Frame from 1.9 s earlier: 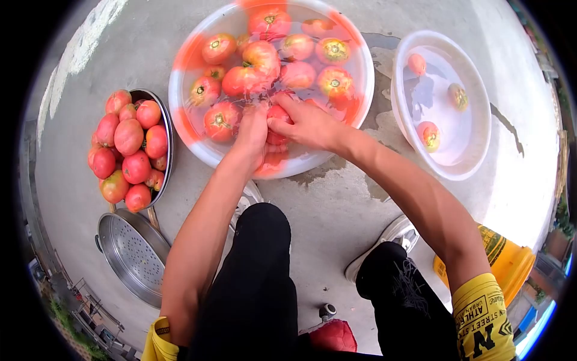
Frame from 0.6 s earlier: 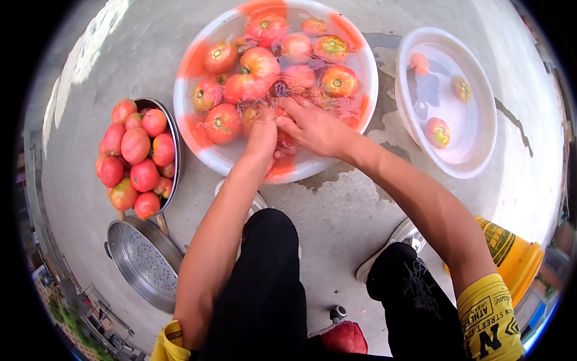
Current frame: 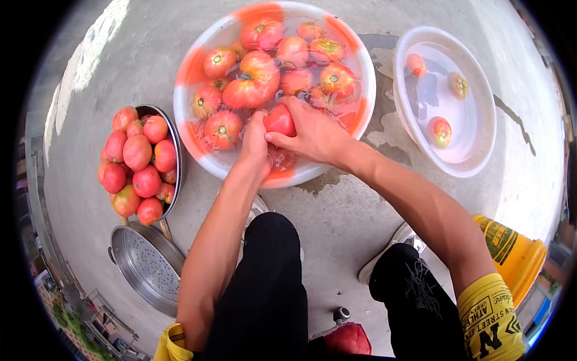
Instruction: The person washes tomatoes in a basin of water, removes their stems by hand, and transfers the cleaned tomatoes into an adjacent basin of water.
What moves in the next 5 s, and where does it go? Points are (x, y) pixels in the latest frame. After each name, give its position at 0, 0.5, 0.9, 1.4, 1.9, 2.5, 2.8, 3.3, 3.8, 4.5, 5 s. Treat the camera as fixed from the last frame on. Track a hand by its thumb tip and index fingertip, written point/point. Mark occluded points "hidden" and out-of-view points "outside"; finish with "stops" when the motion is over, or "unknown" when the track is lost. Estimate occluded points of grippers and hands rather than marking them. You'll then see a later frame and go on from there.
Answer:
medium red tomato: (279, 123) (279, 124) (283, 127) (280, 121) (286, 126) (287, 121) (283, 118) (290, 124) (293, 115) (420, 69) (435, 97)
left hand: (258, 110)/(282, 115) (259, 106)/(288, 120) (267, 109)/(287, 115) (256, 109)/(277, 109) (277, 106)/(286, 104) (267, 103)/(288, 100) (261, 106)/(276, 97) (265, 113)/(269, 109) (263, 113)/(265, 103) (291, 131)/(285, 115) (305, 144)/(292, 129)
right hand: (270, 133)/(292, 110) (291, 104)/(296, 98) (278, 124)/(293, 108) (273, 132)/(284, 102) (288, 106)/(284, 107) (291, 98)/(288, 105) (287, 105)/(286, 99) (291, 133)/(284, 108) (298, 136)/(300, 93) (409, 85)/(433, 63) (428, 99)/(444, 92)

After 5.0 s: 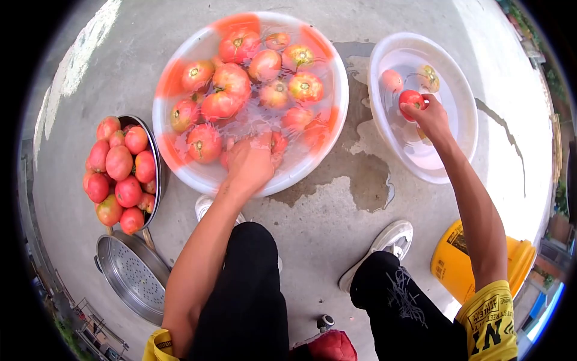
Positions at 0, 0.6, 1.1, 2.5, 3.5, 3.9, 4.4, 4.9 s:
medium red tomato: (411, 104) (377, 132) stops
small deep-red tomato: (273, 144) (270, 128) (269, 128) (267, 124) (264, 130) (265, 124) (264, 123) (263, 118)
left hand: (278, 155)/(266, 139) (281, 131)/(265, 122) (260, 110)/(258, 111) (248, 109)/(274, 119) (250, 114)/(270, 121) (251, 112)/(270, 113) (249, 120)/(261, 113) (252, 117)/(263, 109)
right hand: (404, 106)/(422, 98) (267, 128)/(270, 123) (264, 113)/(261, 114) (250, 129)/(276, 119) (255, 126)/(260, 123) (256, 122)/(268, 116) (259, 120)/(258, 115) (262, 115)/(267, 105)

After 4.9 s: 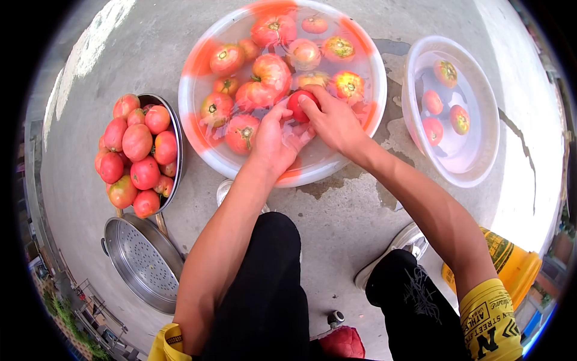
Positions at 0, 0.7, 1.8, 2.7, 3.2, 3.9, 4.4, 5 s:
small deep-red tomato: (302, 106) (297, 115) (297, 122) (309, 112) (301, 114) (299, 113) (303, 111) (369, 105)
left hand: (290, 103)/(301, 96) (282, 102)/(307, 112) (288, 102)/(299, 115) (292, 95)/(311, 99) (295, 97)/(306, 95) (285, 102)/(292, 95) (281, 99)/(294, 93) (258, 128)/(246, 106)
right hand: (302, 102)/(305, 93) (290, 118)/(302, 104) (289, 120)/(293, 112) (303, 107)/(301, 91) (293, 131)/(296, 101) (304, 128)/(303, 100) (299, 132)/(306, 97) (369, 121)/(377, 88)

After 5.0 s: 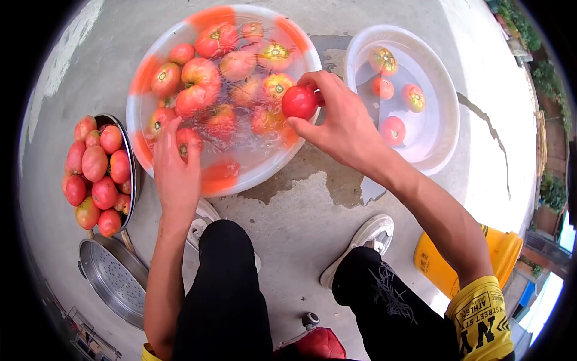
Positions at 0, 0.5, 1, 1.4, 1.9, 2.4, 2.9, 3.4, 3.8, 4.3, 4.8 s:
small deep-red tomato: (299, 103) (388, 110) (331, 126) stops
large round red tomato: (187, 144) (190, 144) (229, 136) (230, 137) (232, 139) (232, 137) (233, 134) (243, 134) (245, 127) stops
left hand: (192, 139)/(181, 119) (194, 156)/(178, 131) (224, 129)/(221, 118) (212, 135)/(222, 118) (234, 140)/(235, 121) (228, 139)/(231, 118) (231, 147)/(233, 115) (232, 117)/(248, 111) (228, 115)/(250, 114) (220, 108)/(245, 109) (224, 114)/(241, 113)
right hand: (296, 119)/(305, 84) (394, 106)/(402, 98) (273, 159)/(280, 145) (239, 160)/(254, 125) (234, 169)/(246, 124) (227, 165)/(250, 121) (230, 159)/(254, 117) (231, 153)/(247, 106) (227, 143)/(257, 111) (232, 132)/(256, 112) (232, 138)/(253, 106)

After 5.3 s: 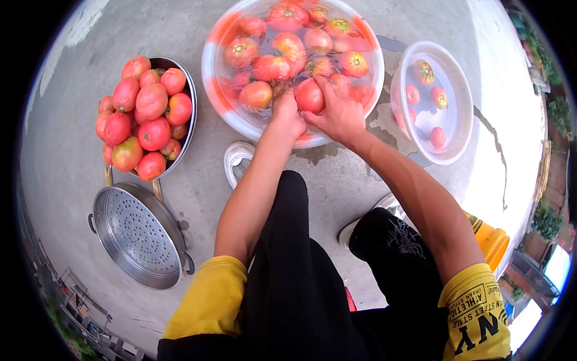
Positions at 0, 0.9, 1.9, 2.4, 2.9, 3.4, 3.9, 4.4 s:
left hand: (293, 81)/(308, 81) (309, 76)/(315, 76) (303, 79)/(319, 80) (300, 84)/(314, 83) (302, 82)/(316, 80) (300, 81)/(317, 82) (308, 80)/(317, 78) (304, 78)/(317, 84)
right hand: (304, 116)/(317, 77) (308, 109)/(327, 74) (304, 107)/(325, 76) (302, 116)/(314, 79) (301, 108)/(321, 74) (302, 109)/(321, 78) (303, 110)/(326, 84) (305, 110)/(327, 89)

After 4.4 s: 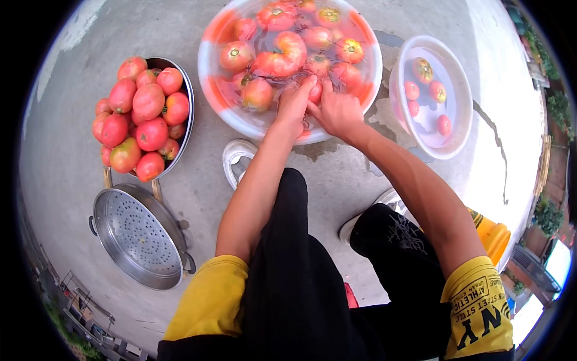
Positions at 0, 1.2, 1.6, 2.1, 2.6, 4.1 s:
large round red tomato: (311, 92) (308, 86) (311, 86) (358, 85) (439, 110) (422, 101)
red and yellow-green tomato: (256, 94) (256, 94) (256, 94) (256, 94) (256, 94) (316, 90)
left hand: (301, 74)/(314, 80) (296, 73)/(306, 73) (298, 73)/(311, 71) (307, 79)/(314, 76) (310, 83)/(312, 79) (305, 75)/(321, 80)
right hand: (302, 106)/(324, 84) (303, 99)/(323, 69) (302, 108)/(321, 68) (349, 103)/(373, 73) (431, 111)/(449, 106) (307, 105)/(326, 77)

